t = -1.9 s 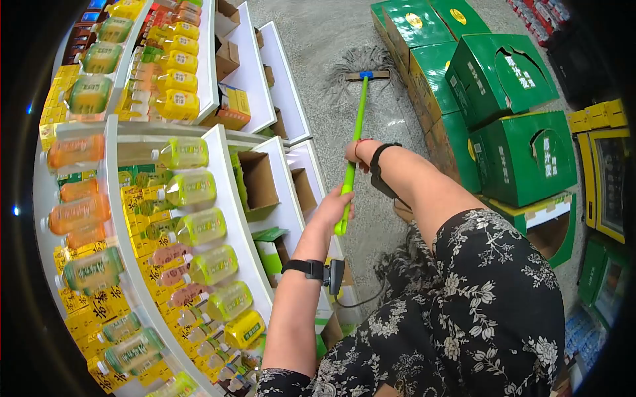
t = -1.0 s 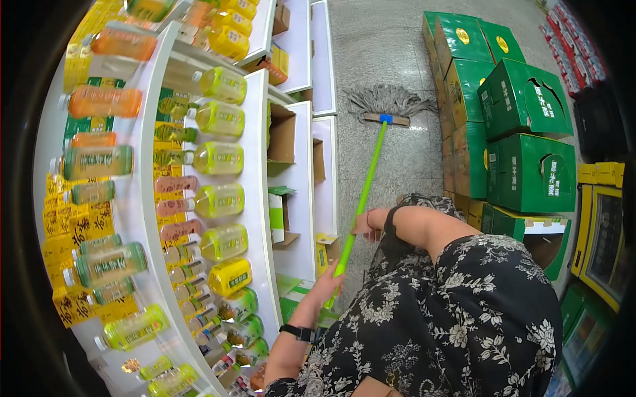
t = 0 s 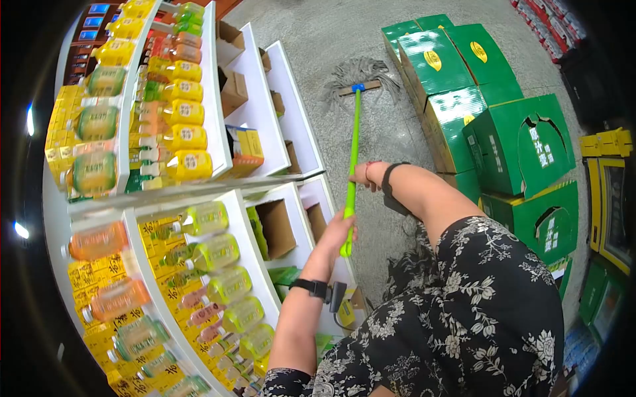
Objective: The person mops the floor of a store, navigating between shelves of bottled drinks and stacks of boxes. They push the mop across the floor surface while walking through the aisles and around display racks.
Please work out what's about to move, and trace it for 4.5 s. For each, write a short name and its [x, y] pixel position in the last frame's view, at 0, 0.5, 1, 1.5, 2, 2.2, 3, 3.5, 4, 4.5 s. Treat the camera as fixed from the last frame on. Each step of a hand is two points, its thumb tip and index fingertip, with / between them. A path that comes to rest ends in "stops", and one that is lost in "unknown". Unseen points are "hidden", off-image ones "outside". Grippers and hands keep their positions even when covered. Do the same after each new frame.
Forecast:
string mop with green handle: [355, 144] [344, 105] [341, 199] [342, 218] [310, 108] [297, 70] [304, 109] [310, 112] [313, 21] outside
left hand: [355, 219]/[352, 209] [341, 167]/[340, 160] [340, 293]/[335, 277] [348, 320]/[342, 306] [317, 176]/[316, 170] [292, 106]/[295, 106] [302, 186]/[300, 175] [298, 203]/[298, 191] [297, 52]/[297, 54] [308, 12]/[308, 16]
right hand: [350, 181]/[358, 181] [333, 141]/[344, 147] [336, 250]/[348, 252] [338, 282]/[358, 281] [318, 155]/[325, 152] [310, 116]/[312, 114] [297, 157]/[312, 155] [298, 167]/[319, 169] [301, 60]/[307, 62] [310, 15]/[317, 15]

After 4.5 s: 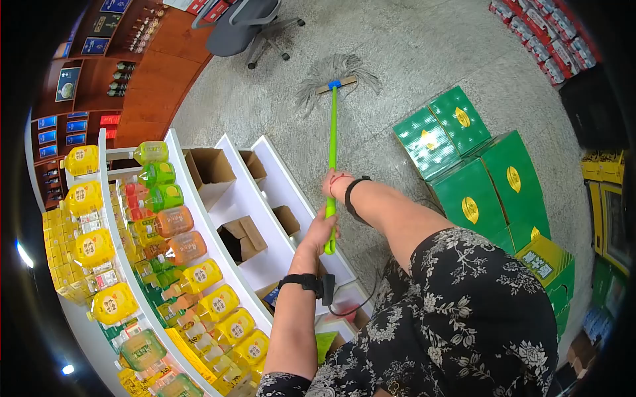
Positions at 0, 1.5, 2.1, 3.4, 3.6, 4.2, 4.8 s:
string mop with green handle: [333, 141] [336, 60] [335, 23] outside outside outside outside
left hand: [339, 216]/[333, 205] [314, 115]/[316, 114] [324, 54]/[330, 61] outside/[376, 7] outside outside outside
right hand: [329, 186]/[334, 174] [316, 97]/[327, 96] [318, 53]/[329, 54] outside outside outside outside

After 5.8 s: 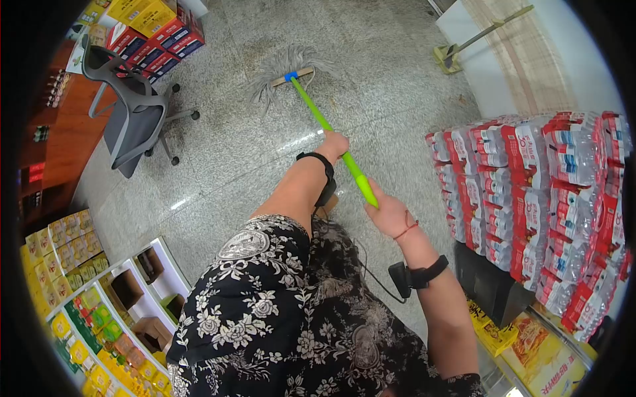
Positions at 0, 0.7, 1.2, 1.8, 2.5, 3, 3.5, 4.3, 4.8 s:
string mop with green handle: [321, 119] [401, 227] [436, 275] [448, 197] [459, 276] [466, 309] [478, 264] [481, 311] [461, 355]
left hand: [346, 144]/[337, 144] [414, 251]/[405, 255] [444, 292]/[434, 293] [440, 196]/[438, 206] [447, 284]/[445, 283] [467, 316]/[460, 315] [467, 262]/[462, 262] [480, 324]/[474, 318] [449, 376]/[447, 375]
right hand: [368, 207]/[371, 178] [433, 320]/[439, 298] [455, 351]/[462, 335] [478, 267]/[480, 248] [476, 343]/[482, 331] [475, 362]/[480, 352] [491, 317]/[494, 305] [482, 341]/[478, 329] [446, 354]/[443, 347]

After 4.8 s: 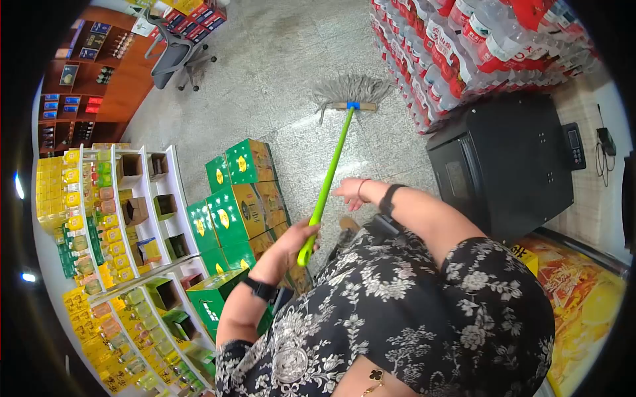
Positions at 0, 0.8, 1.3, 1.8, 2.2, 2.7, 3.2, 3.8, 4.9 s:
string mop with green handle: [334, 164] [341, 142] [351, 104] [340, 186] [334, 276] [347, 263] [362, 215] [347, 297] [322, 288]
left hand: [319, 226]/[320, 227] [327, 219]/[323, 209] [349, 159]/[344, 156] [328, 271]/[320, 258] [322, 357]/[317, 345] [342, 340]/[333, 326] [361, 281]/[353, 268] [330, 364]/[325, 352] [322, 347]/[319, 336]
right hand: [333, 190]/[339, 191] [334, 161]/[343, 156] [348, 125]/[353, 117] [333, 216]/[340, 216] [328, 304]/[336, 306] [339, 280]/[347, 274] [363, 229]/[361, 224] [337, 316]/[343, 317] [321, 295]/[323, 291]

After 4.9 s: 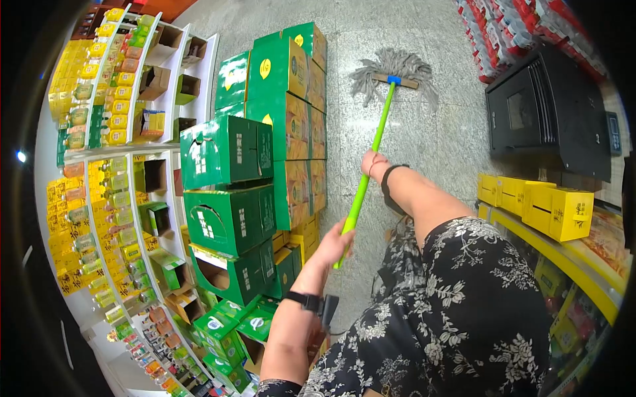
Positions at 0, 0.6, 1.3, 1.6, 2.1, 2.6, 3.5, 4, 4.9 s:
string mop with green handle: [378, 142] [367, 145] [343, 287] [346, 277] [351, 189] [349, 231] [342, 328] [371, 291] [352, 355]
left hand: [355, 233]/[350, 218] [352, 231]/[352, 219] [329, 371]/[326, 358] [333, 359]/[328, 344] [342, 269]/[340, 256] [336, 319]/[331, 303] [324, 381]/[320, 369] [356, 346]/[354, 332] [324, 395]/[321, 385]
right hand: [365, 166]/[367, 163] [355, 169]/[364, 164] [336, 321]/[346, 321] [342, 302]/[352, 304] [347, 201]/[350, 197] [342, 249]/[343, 246] [335, 344]/[342, 342] [363, 292]/[366, 292] [337, 371]/[341, 368]

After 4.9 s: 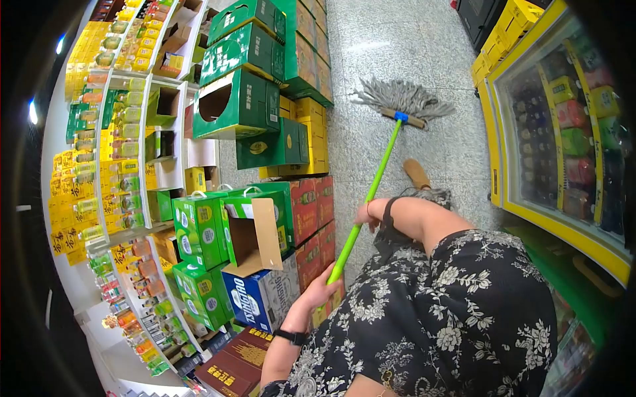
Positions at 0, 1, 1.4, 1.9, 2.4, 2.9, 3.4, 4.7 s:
string mop with green handle: [378, 177] [450, 127] [453, 141] [392, 269] [378, 290] [385, 252] [377, 294] [356, 305]
left hand: [340, 282]/[335, 263] [445, 189]/[437, 182] [452, 210]/[442, 196] [359, 344]/[354, 329] [359, 357]/[354, 344] [378, 307]/[378, 294] [368, 353]/[367, 342] [357, 348]/[356, 340]
right hand: [359, 224]/[365, 226] [428, 145]/[431, 151] [427, 160]/[431, 159] [372, 299]/[379, 299] [368, 310]/[378, 312] [380, 247]/[387, 254] [372, 302]/[378, 304] [352, 299]/[360, 302]

